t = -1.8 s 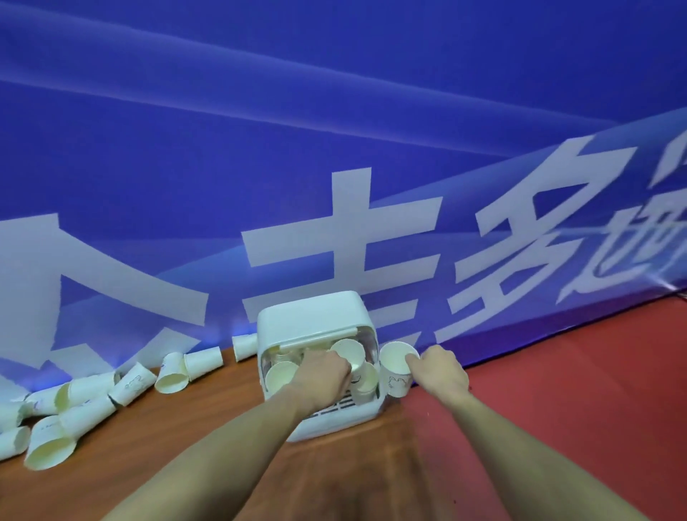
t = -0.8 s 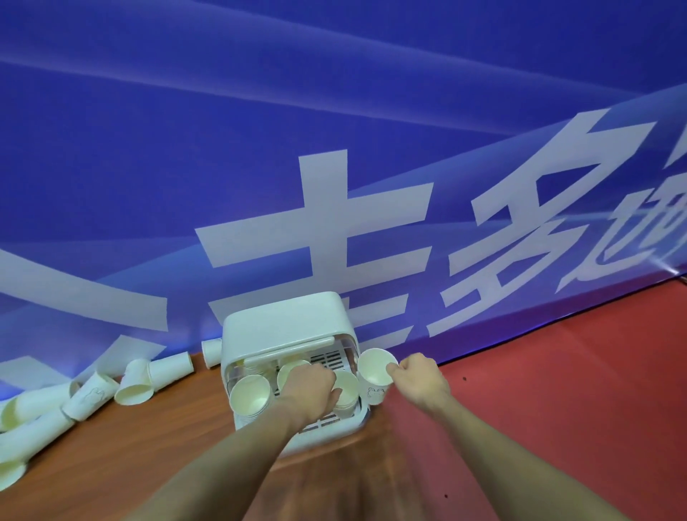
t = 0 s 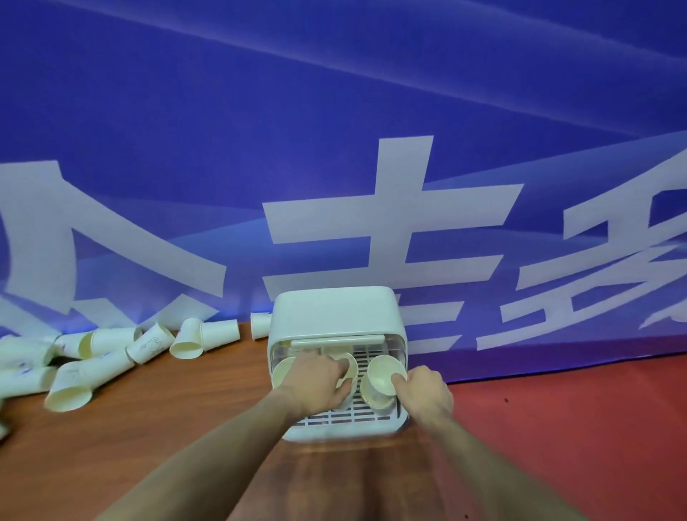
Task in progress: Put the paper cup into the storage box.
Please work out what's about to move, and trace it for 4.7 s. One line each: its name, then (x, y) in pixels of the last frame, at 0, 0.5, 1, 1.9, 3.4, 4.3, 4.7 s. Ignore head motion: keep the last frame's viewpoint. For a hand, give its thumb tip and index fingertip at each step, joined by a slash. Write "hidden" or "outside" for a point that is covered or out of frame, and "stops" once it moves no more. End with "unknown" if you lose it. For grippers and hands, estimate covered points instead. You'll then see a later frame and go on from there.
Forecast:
white paper cup: hidden hidden outside outside outside (71, 385) (203, 378)
white paper cup with percent mark: hidden hidden hidden hidden outside (87, 376) (233, 385)
left hand: (351, 377)/(336, 372) (345, 379)/(333, 373) (286, 368)/(271, 371) outside outside (43, 400)/(41, 402) (184, 394)/(168, 399)
right hand: (400, 376)/(410, 389) (397, 380)/(408, 391) (312, 344)/(327, 362) outside outside (120, 355)/(141, 354) (261, 367)/(271, 377)

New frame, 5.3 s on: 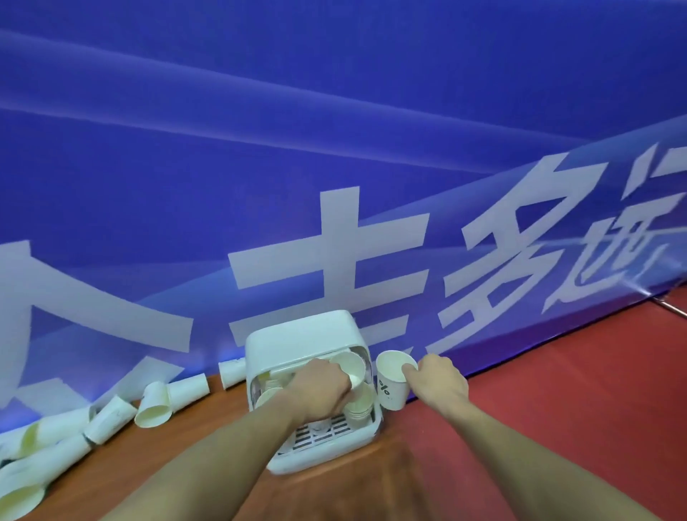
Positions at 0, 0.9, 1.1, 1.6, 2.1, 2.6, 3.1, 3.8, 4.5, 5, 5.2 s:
white paper cup: (349, 371) (366, 394) (360, 401) (360, 401) hidden hidden hidden hidden hidden hidden hidden
white paper cup with percent mark: (394, 379) (403, 379) (385, 365) (356, 383) (355, 398) stops
left hand: (350, 391)/(333, 394) (361, 401)/(351, 400) (356, 393)/(342, 390) (338, 394)/(333, 396) (336, 401)/(332, 399) (296, 399)/(291, 392) (90, 435)/(77, 441) outside outside outside outside
right hand: (413, 367)/(423, 381) (417, 370)/(428, 384) (399, 357)/(410, 371) (369, 374)/(380, 382) (364, 394)/(377, 394) (314, 386)/(325, 390) (128, 411)/(143, 412) outside outside outside outside

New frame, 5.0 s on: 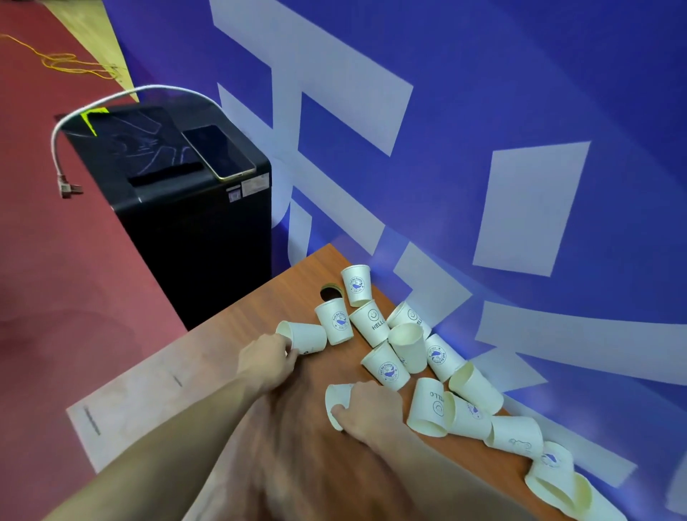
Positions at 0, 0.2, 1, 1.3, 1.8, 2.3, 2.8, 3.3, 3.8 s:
white paper cup with percent mark: (303, 337) (303, 346) (446, 448) outside outside outside outside outside outside
white paper cup with blue logo: (340, 406) (356, 394) (537, 503) outside outside hidden hidden hidden hidden
left hand: (294, 345)/(287, 354) (298, 346)/(292, 351) (454, 474)/(443, 461) outside outside outside outside outside outside
right hand: (340, 398)/(357, 400) (373, 387)/(378, 395) outside outside outside unknown

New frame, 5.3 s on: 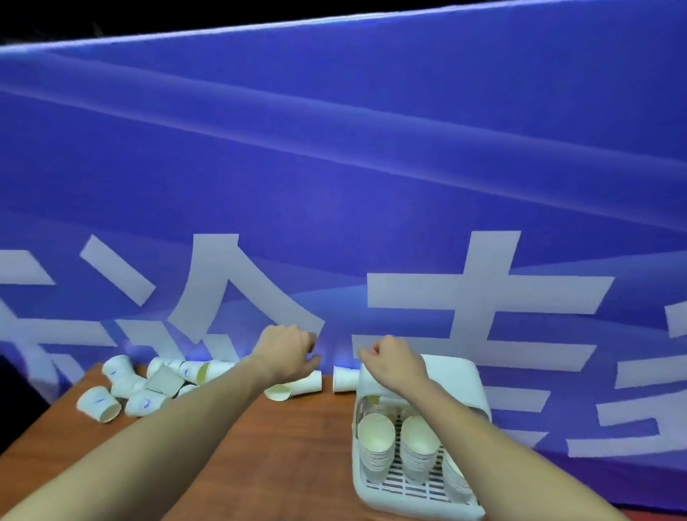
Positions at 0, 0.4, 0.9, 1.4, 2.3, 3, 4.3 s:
white paper cup with blue logo: (99, 404) (99, 404) (96, 402) (94, 400) (108, 396) (94, 362) (326, 351)
white HELLO paper cup: (128, 387) (128, 387) (128, 387) (128, 387) (122, 380) (109, 347) (355, 348)
left hand: (319, 351)/(306, 347) (200, 324)/(189, 323) (79, 369)/(71, 376) (72, 391)/(68, 393) (95, 386)/(93, 393) (79, 358)/(78, 366) (324, 351)/(313, 362)
right hand: (367, 352)/(383, 363) (244, 312)/(254, 321) (116, 350)/(127, 357) (112, 359)/(118, 362) (122, 377)/(129, 373) (105, 348)/(120, 354) (351, 349)/(365, 364)

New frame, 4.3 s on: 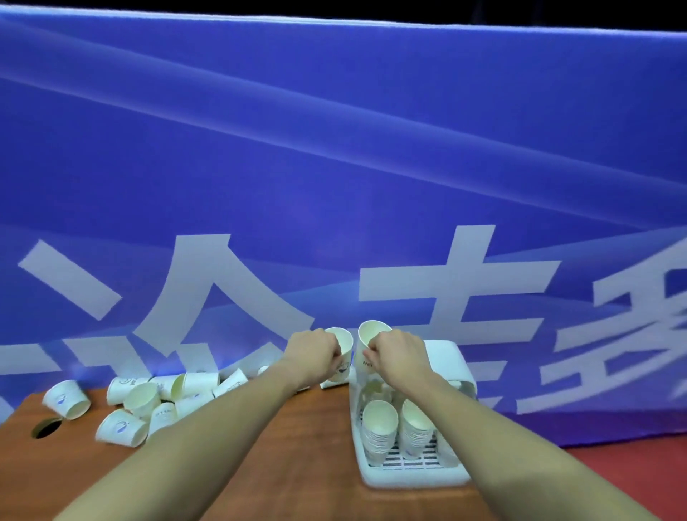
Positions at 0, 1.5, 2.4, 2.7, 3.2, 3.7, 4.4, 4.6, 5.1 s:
white paper cup with blue logo: (339, 350) (475, 428) (462, 439) hidden hidden hidden hidden hidden hidden
white HELLO paper cup: (372, 344) (526, 434) (477, 412) (468, 425) (470, 431) stops
left hand: (341, 350)/(328, 361) (464, 439)/(453, 432) (451, 420)/(441, 412) (445, 425)/(438, 421) (420, 391)/(410, 392) (280, 348)/(267, 351) (56, 422)/(35, 433) (31, 431)/(10, 442) (46, 431)/(38, 441)
right hand: (368, 345)/(380, 358) (519, 434)/(526, 447) (469, 419)/(477, 428) (465, 439)/(471, 439) (434, 378)/(445, 383) (333, 326)/(347, 333) (135, 378)/(154, 382) (108, 390)/(123, 392) (104, 397)/(118, 396)

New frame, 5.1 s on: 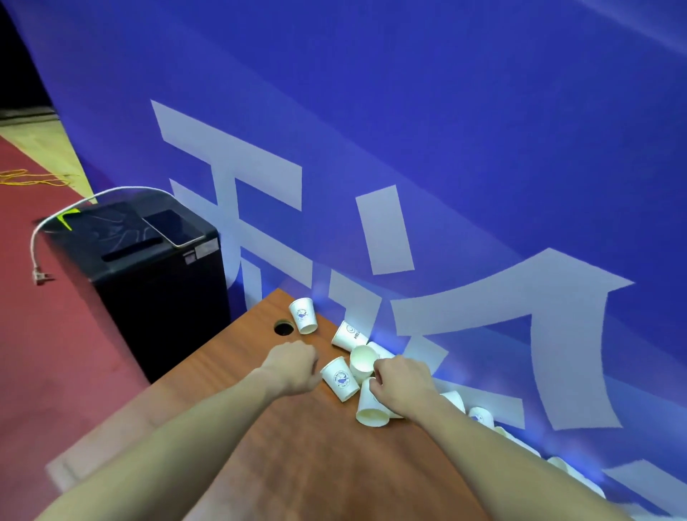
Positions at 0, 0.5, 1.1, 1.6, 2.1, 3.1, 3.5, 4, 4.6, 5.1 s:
white paper cup with blue logo: (340, 379) (342, 374) (344, 359) (356, 345) (455, 408) outside outside outside outside outside
white paper cup: (363, 362) (363, 361) (374, 358) (398, 346) (487, 405) outside outside outside outside outside
left hand: (319, 371)/(308, 372) (333, 364)/(324, 362) (336, 357)/(332, 358) (348, 339)/(343, 338) (438, 391)/(430, 386) outside outside outside outside outside
right hand: (374, 375)/(381, 379) (369, 367)/(370, 369) (387, 369)/(383, 373) (418, 367)/(415, 372) (529, 445)/(523, 453) outside outside outside outside outside

